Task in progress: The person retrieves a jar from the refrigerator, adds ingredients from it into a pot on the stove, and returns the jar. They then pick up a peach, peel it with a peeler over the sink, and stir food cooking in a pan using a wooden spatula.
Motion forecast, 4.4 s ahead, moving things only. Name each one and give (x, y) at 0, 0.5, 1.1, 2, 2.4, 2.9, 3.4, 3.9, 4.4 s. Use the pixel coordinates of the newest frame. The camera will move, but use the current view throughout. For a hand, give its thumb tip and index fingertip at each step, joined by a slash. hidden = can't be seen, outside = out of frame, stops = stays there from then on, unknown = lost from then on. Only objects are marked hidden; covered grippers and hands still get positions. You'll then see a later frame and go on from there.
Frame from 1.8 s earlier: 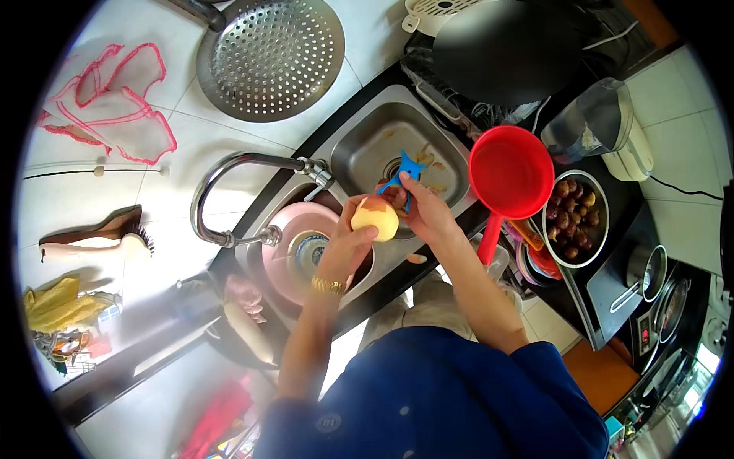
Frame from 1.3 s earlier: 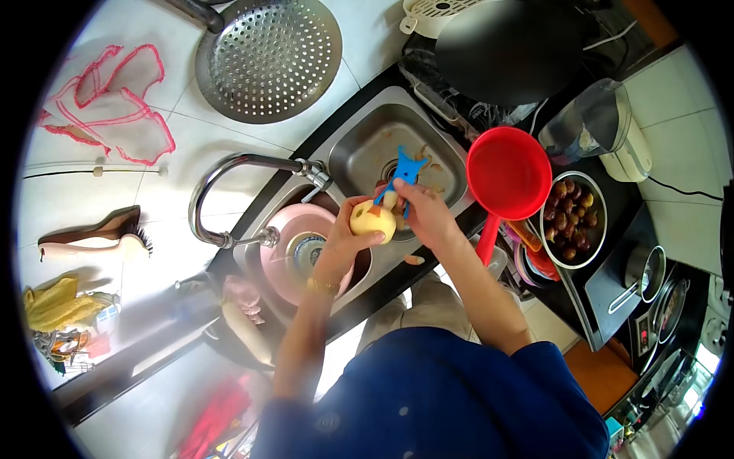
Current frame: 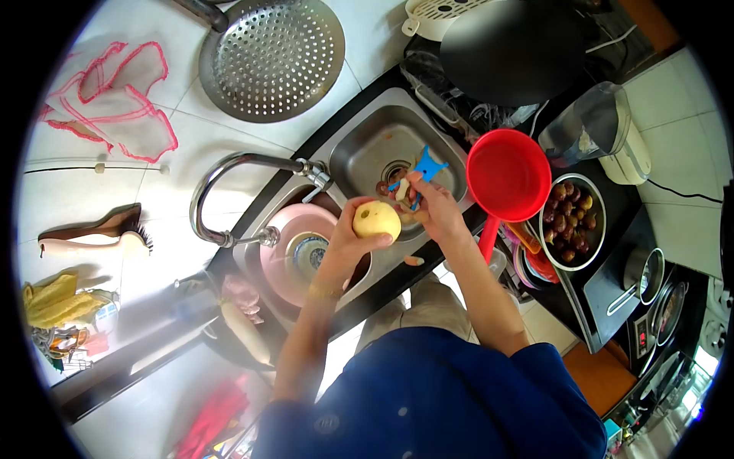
peeled yellow peach: (376, 221) (375, 217) (369, 215) (364, 217) (358, 219) (358, 218) (359, 216) (363, 223) (346, 234)
blue peeler: (423, 169) (417, 178) (404, 180) (408, 172) (387, 178) (404, 177) (416, 182) (421, 177) (426, 202)
left hand: (393, 238)/(375, 203) (394, 234)/(369, 193) (392, 230)/(366, 198) (361, 224)/(359, 196) (332, 205)/(364, 200) (335, 205)/(370, 203) (329, 205)/(358, 202) (340, 208)/(366, 211) (341, 225)/(342, 219)
right hand: (413, 173)/(403, 181) (415, 179)/(410, 193) (392, 192)/(391, 203) (407, 178)/(394, 183) (373, 196)/(364, 199) (394, 188)/(387, 204) (405, 190)/(396, 198) (412, 182)/(402, 190) (409, 219)/(413, 224)

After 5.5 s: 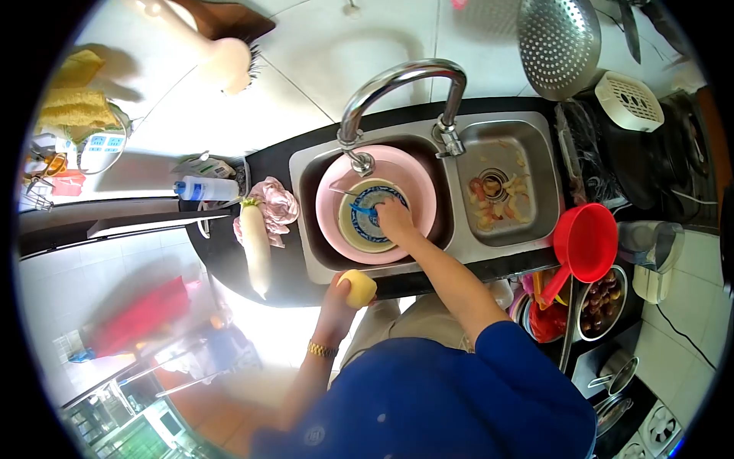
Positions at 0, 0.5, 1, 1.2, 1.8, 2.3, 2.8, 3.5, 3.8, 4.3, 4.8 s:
peeled yellow peach: (357, 288) (322, 286) (311, 281) (314, 284) (310, 295) (291, 296) (261, 339) (350, 316) (455, 380) outside outside
blue peeler: (369, 212) (382, 203) (436, 161) (398, 175) (401, 178) (48, 173) hidden hidden hidden hidden hidden
left hand: (345, 278)/(358, 273) (306, 277)/(325, 271) (291, 267)/(317, 265) (293, 272)/(319, 271) (290, 287)/(314, 282) (273, 293)/(299, 283) (238, 326)/(260, 316) (325, 332)/(354, 282) (441, 395)/(460, 363) outside/(515, 458) outside
right hand: (375, 214)/(381, 211) (373, 216)/(379, 207) (415, 179)/(403, 174) (387, 188)/(391, 179) (389, 195)/(395, 195) unknown

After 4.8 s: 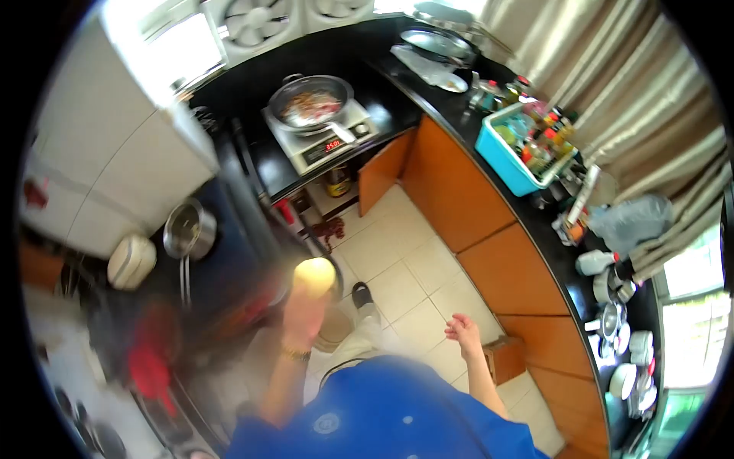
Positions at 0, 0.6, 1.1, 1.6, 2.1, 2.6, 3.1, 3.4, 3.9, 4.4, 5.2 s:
peeled yellow peach: (314, 277) (318, 180) (276, 331) outside outside outside outside outside outside outside outside
left hand: (303, 285)/(309, 269) (307, 185)/(311, 176) (281, 335)/(270, 326) outside outside outside outside outside outside outside outside
right hand: (452, 322)/(453, 316) (468, 210)/(468, 207) (342, 221)/(337, 220) (259, 429)/(256, 426) unknown

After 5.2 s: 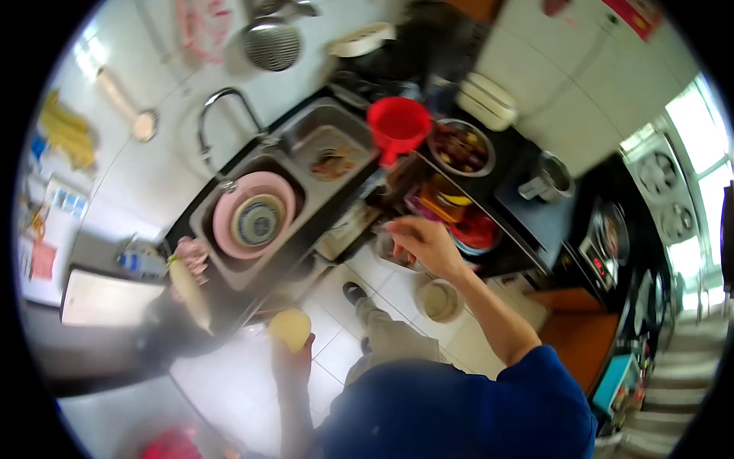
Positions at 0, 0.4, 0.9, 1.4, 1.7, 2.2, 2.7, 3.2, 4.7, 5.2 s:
peeled yellow peach: (290, 328) (446, 341) (586, 324) (613, 272) (620, 248) stops
wooden spatula: (398, 241) (513, 335) (610, 322) (638, 281) (634, 266) (619, 248) (617, 230) (631, 254) (626, 261) (624, 233)
left hand: (284, 337)/(284, 321) (436, 352)/(439, 331) (588, 326)/(584, 315) (614, 271)/(610, 266) (622, 247)/(617, 242) (620, 246)/(613, 242) (621, 252)/(614, 246) (626, 248)/(617, 243) stops
right hand: (396, 238)/(389, 230) (531, 343)/(522, 337) (619, 338)/(615, 334) (644, 295)/(643, 291) (639, 278)/(642, 271) (630, 255)/(627, 252) (628, 236)/(625, 232) (642, 261)/(639, 257) (640, 264)/(635, 261) (636, 242)/(632, 238)

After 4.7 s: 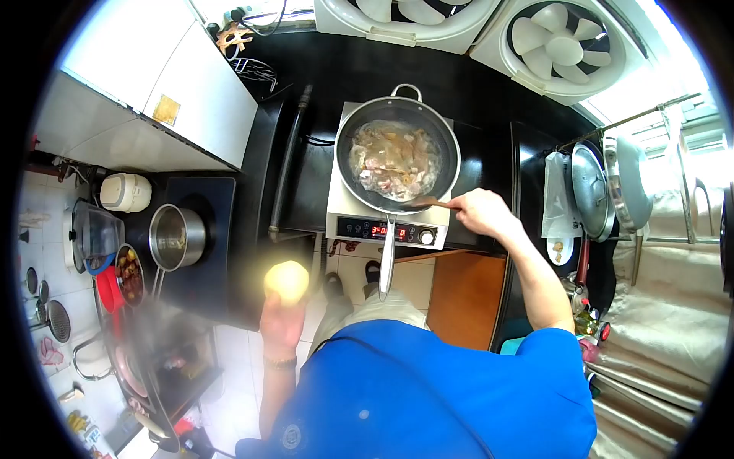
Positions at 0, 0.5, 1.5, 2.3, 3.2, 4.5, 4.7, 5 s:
peeled yellow peach: (287, 282) (281, 289) (284, 292) hidden (287, 292) (324, 303) (342, 306) (348, 310)
wooden spatula: (437, 203) (415, 145) (446, 185) (410, 163) (435, 173) (492, 198) (492, 195) (491, 191)
right hand: (463, 211)/(449, 207) (434, 162)/(425, 155) (464, 193)/(452, 188) (427, 173)/(418, 168) (446, 209)/(446, 191) (511, 210)/(507, 203) (511, 208)/(507, 200) (510, 206)/(507, 197)

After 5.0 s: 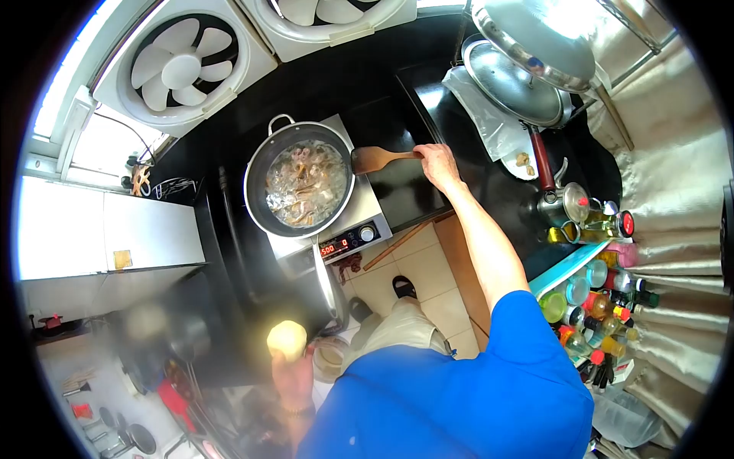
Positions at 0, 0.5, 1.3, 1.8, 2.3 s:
peeled yellow peach: (287, 340) (286, 345) (297, 318) (312, 303) (328, 302)
wooden spatula: (391, 156) (389, 154) (488, 188) (498, 196) (498, 196)
left hand: (275, 352)/(280, 333) (275, 356)/(279, 338) (281, 328)/(291, 310) (296, 313)/(307, 292) (312, 312)/(324, 291)
right hand: (425, 155)/(416, 149) (421, 164)/(416, 155) (499, 212)/(507, 199) (572, 270)/(574, 269) (576, 298)/(580, 297)

